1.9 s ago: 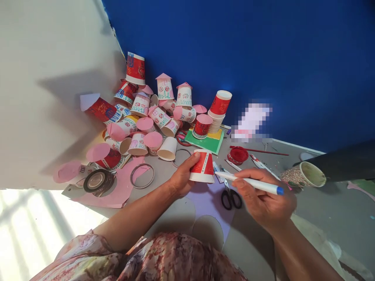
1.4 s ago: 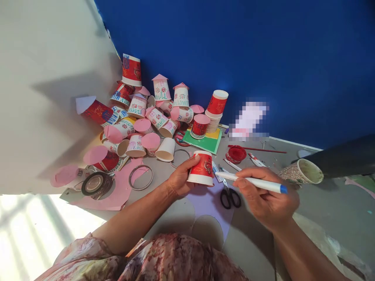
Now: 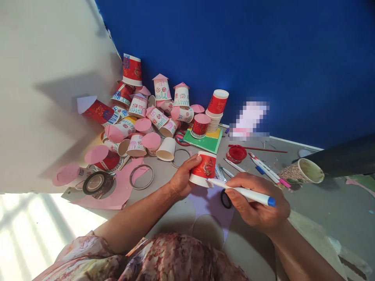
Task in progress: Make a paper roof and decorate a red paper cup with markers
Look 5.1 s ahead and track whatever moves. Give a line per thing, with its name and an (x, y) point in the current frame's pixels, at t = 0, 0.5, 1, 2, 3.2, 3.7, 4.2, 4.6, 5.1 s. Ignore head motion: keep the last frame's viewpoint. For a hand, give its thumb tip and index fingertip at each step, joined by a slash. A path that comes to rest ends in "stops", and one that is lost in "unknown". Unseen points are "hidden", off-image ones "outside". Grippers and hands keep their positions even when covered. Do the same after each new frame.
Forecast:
white marker with blue end: (244, 192) (238, 191) (236, 195) (237, 195) (241, 192) (245, 193) (244, 192) (243, 194) (243, 197)
right hand: (229, 187)/(226, 188) (226, 186)/(222, 188) (224, 191)/(219, 192) (225, 190)/(221, 190) (228, 185)/(225, 186) (230, 186)/(228, 187) (229, 185)/(227, 187) (230, 187)/(228, 190) (230, 189)/(226, 194)

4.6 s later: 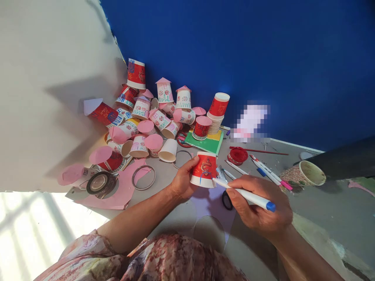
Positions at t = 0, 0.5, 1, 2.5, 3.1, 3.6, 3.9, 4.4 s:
white marker with blue end: (244, 194) (244, 196) (244, 195) (245, 191) (240, 197) (237, 199) (237, 199) (244, 193)
left hand: (199, 156)/(212, 160) (199, 155)/(211, 160) (198, 155)/(212, 160) (205, 161)/(211, 160) stops
right hand: (231, 187)/(229, 190) (231, 189)/(228, 193) (232, 189)/(230, 194) (230, 184)/(228, 187) (226, 192)/(223, 195) (225, 193)/(221, 199) (225, 195)/(222, 199) (230, 187)/(227, 190)

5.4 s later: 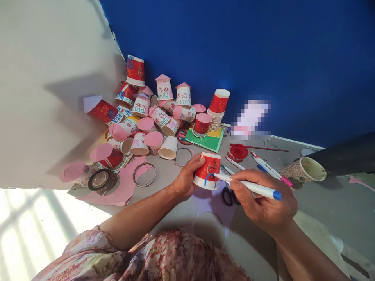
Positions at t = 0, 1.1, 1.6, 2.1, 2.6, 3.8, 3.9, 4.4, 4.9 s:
white marker with blue end: (248, 186) (248, 185) (249, 184) (249, 182) (248, 185) (239, 191) (239, 191) (246, 184) (245, 187)
right hand: (232, 179)/(231, 180) (234, 178)/(230, 181) (235, 176)/(232, 181) (236, 177)/(232, 182) (234, 178)/(232, 186) (225, 186)/(224, 191) (225, 186)/(224, 191) (232, 179)/(229, 182) (230, 181)/(230, 188)

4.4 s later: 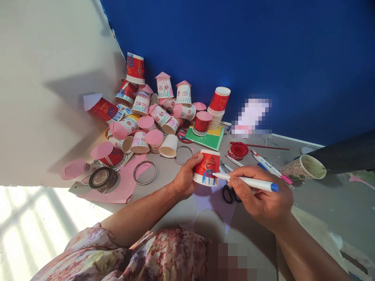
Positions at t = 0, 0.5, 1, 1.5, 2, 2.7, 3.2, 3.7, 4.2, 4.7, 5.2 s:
white marker with blue end: (247, 181) (246, 184) (244, 185) (242, 186) (247, 184) (256, 161) (253, 167) (252, 168) (251, 168) (250, 169) (249, 172)
right hand: (233, 176)/(230, 179) (231, 178)/(230, 185) (230, 180)/(228, 185) (228, 181)/(225, 186) (234, 179)/(232, 186) (245, 158)/(241, 158) (239, 164)/(236, 162) (238, 165)/(236, 163) (237, 164)/(234, 163) (237, 165)/(234, 165) (234, 167)/(232, 169)

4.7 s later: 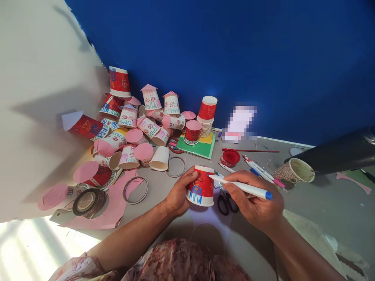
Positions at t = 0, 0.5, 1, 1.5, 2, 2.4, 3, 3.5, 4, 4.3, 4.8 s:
white marker with blue end: (241, 186) (241, 189) (244, 186) (245, 186) (247, 185) (247, 187) (245, 193) (246, 193) (246, 193) (244, 193) (252, 190)
right hand: (228, 182)/(225, 182) (226, 184)/(224, 187) (230, 182)/(227, 181) (231, 182)/(227, 181) (234, 181)/(230, 182) (233, 182)/(229, 184) (230, 187)/(228, 189) (231, 186)/(228, 191) (230, 187)/(228, 188) (229, 188)/(226, 190) (237, 183)/(232, 188)

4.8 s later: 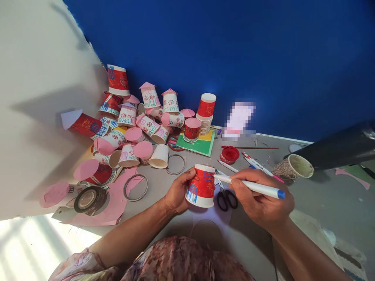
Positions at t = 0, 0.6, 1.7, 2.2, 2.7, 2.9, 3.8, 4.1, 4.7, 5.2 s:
red paper cup with white rims: (201, 186) (202, 186) (201, 177) (204, 165) (212, 166) (216, 175) (207, 172) stops
white marker with blue end: (250, 185) (247, 186) (247, 177) (245, 168) (247, 166) (250, 166) (248, 189) (245, 188) (244, 189) (243, 191)
left hand: (197, 170)/(210, 171) (199, 172)/(210, 170) (195, 167)/(200, 167) (194, 170)/(194, 161) (204, 183)/(204, 163) (208, 203)/(205, 154) (206, 191)/(204, 154) stops
right hand: (235, 178)/(230, 183) (231, 178)/(228, 184) (233, 174)/(230, 168) (232, 168)/(232, 159) (232, 163)/(236, 157) (234, 167)/(236, 160) (229, 183)/(227, 184) (227, 184)/(224, 184) (227, 184)/(222, 187) (225, 187)/(222, 190)

